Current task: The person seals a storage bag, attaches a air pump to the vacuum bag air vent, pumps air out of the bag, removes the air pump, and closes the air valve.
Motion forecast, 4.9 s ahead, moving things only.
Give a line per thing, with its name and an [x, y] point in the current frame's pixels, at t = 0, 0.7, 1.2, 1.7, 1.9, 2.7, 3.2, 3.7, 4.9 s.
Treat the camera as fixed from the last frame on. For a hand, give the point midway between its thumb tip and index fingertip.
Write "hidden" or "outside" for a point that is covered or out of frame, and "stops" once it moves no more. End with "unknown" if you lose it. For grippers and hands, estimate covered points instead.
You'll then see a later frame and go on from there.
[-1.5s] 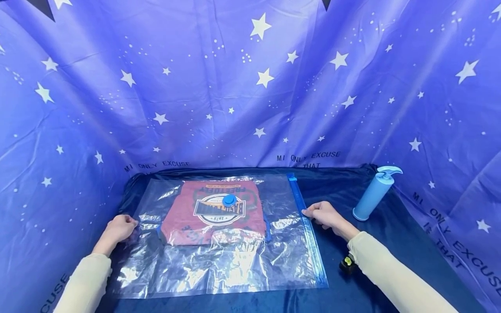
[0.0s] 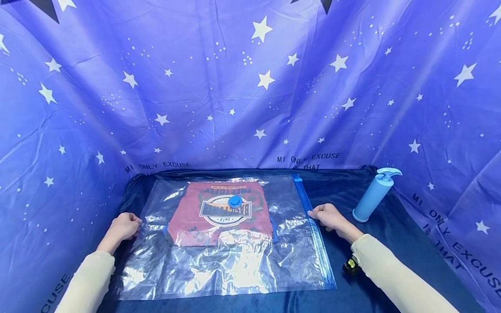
clear vacuum storage bag with red clothes: [228, 228] [231, 227] [233, 227] [235, 227] [235, 227] [242, 227] [248, 227] stops
round blue valve cap: [235, 201] [238, 200] [241, 200] [242, 200] [242, 200] [249, 200] [254, 200] [258, 200] [259, 200]
left hand: [145, 224] [149, 224] [152, 224] [155, 224] [156, 225] [163, 225] [168, 225] [172, 225] [173, 226]
right hand: [319, 218] [322, 219] [324, 218] [325, 218] [326, 219] [334, 218] [340, 219] [345, 220] [325, 201]

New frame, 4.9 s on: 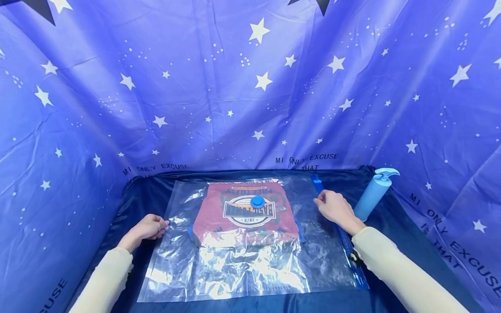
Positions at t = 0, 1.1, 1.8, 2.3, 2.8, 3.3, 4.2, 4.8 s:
right hand: [323, 202] [264, 201] [260, 204] stops

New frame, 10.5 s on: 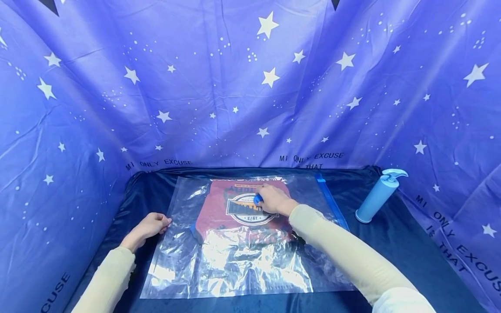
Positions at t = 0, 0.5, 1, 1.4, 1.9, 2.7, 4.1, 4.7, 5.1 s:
round blue valve cap: [258, 199] [258, 199] [259, 197] [258, 199] [260, 198] [268, 196] [288, 199] [291, 199] [295, 200]
right hand: [262, 199] [263, 201] [262, 201] [263, 199] [265, 199] [271, 198] [291, 199] [294, 200] [298, 201]

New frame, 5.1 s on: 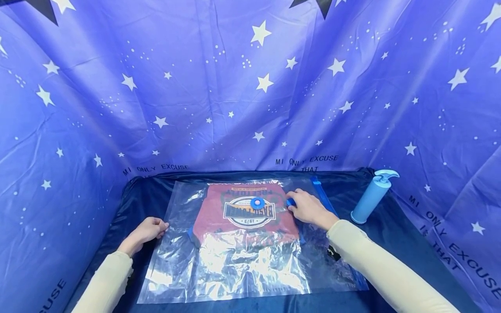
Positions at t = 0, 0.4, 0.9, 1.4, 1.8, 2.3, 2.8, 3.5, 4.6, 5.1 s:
round blue valve cap: [291, 203] [295, 204] [302, 206] [311, 208] [318, 210] [327, 215] [333, 218] [349, 225] [357, 234] [357, 234]
right hand: [294, 203] [299, 205] [306, 207] [314, 210] [321, 212] [330, 217] [335, 220] [353, 227] [361, 235] [365, 229]

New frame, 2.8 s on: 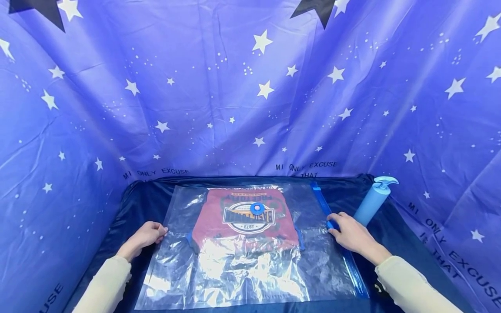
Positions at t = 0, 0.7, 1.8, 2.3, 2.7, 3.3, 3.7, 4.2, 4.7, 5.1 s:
round blue valve cap: [333, 224] [349, 231] [357, 240] stops
right hand: [335, 226] [353, 234] [360, 242] [365, 235] [376, 227] [380, 209] [378, 209] stops

